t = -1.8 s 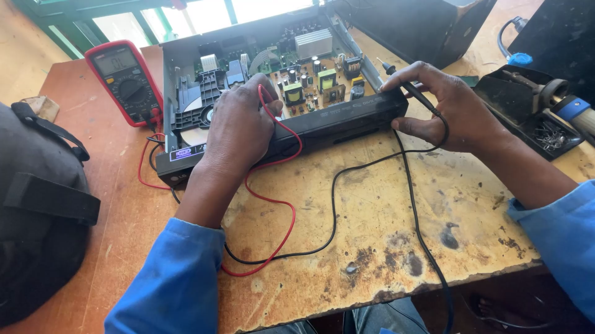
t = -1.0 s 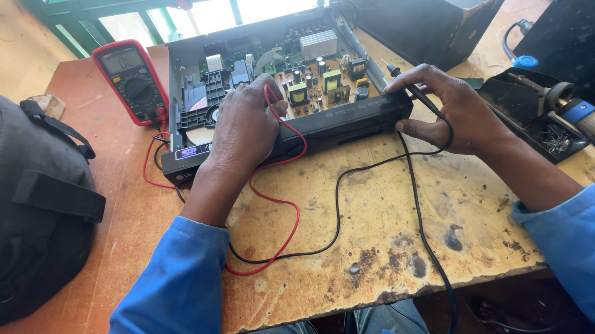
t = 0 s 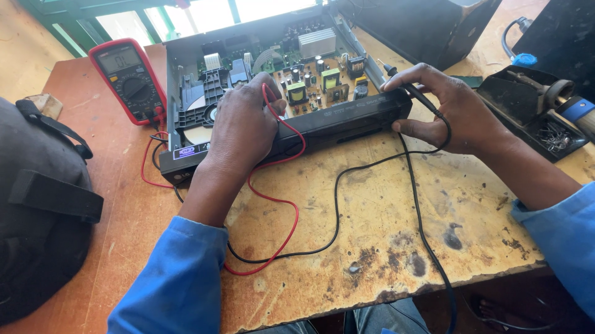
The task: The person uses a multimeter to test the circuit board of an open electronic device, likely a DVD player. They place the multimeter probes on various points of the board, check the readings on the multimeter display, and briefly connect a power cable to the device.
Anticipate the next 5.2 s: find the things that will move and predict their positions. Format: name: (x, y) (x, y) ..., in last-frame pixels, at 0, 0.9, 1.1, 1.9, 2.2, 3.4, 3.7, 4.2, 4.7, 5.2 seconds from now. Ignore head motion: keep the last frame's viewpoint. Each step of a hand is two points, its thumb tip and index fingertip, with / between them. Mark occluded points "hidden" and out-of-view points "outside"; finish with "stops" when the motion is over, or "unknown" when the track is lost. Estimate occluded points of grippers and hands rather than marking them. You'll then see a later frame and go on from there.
black multimeter probe: (410, 89) (410, 88) (410, 88) (410, 88) (395, 84) (309, 115) (315, 119) (418, 84) (415, 87) (413, 88)
right hand: (393, 126)/(389, 91) (392, 126)/(391, 92) (393, 126)/(390, 91) (393, 126)/(390, 91) (371, 126)/(374, 89) (282, 148)/(289, 110) (302, 142)/(296, 113) (404, 132)/(397, 87) (400, 125)/(393, 89) (396, 122)/(394, 91)

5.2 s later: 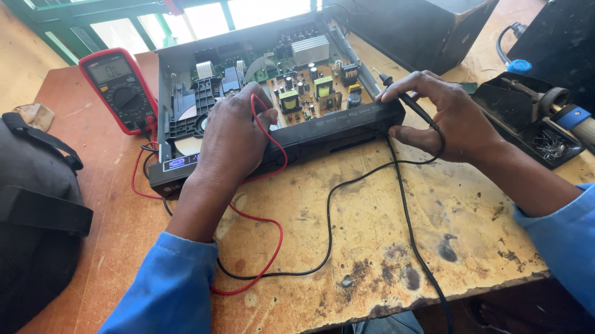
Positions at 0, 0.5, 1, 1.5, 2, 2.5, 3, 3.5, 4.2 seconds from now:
black multimeter probe: (406, 98) (405, 98) (406, 98) (407, 98) (406, 98) (406, 98) (406, 98) (406, 94) (309, 49)
right hand: (390, 132)/(387, 101) (391, 135)/(385, 99) (389, 136)/(384, 99) (390, 135)/(384, 99) (391, 136)/(384, 98) (391, 136)/(384, 99) (390, 137)/(385, 99) (394, 122)/(384, 98) (280, 59)/(281, 63)

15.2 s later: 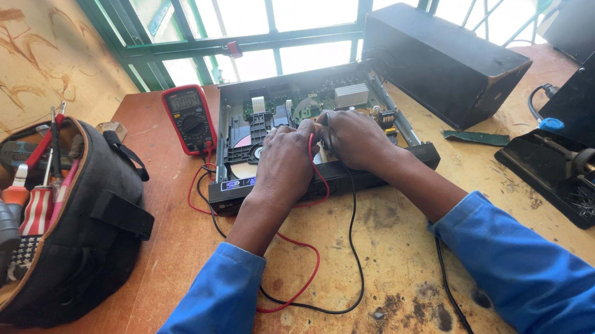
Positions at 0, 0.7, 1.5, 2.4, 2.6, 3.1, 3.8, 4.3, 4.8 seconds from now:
right hand: (317, 124)/(329, 142) (320, 121)/(331, 140) (316, 123)/(320, 133) (315, 125)/(320, 135) (315, 124)/(320, 133) (317, 124)/(320, 131) (316, 124)/(319, 132) stops

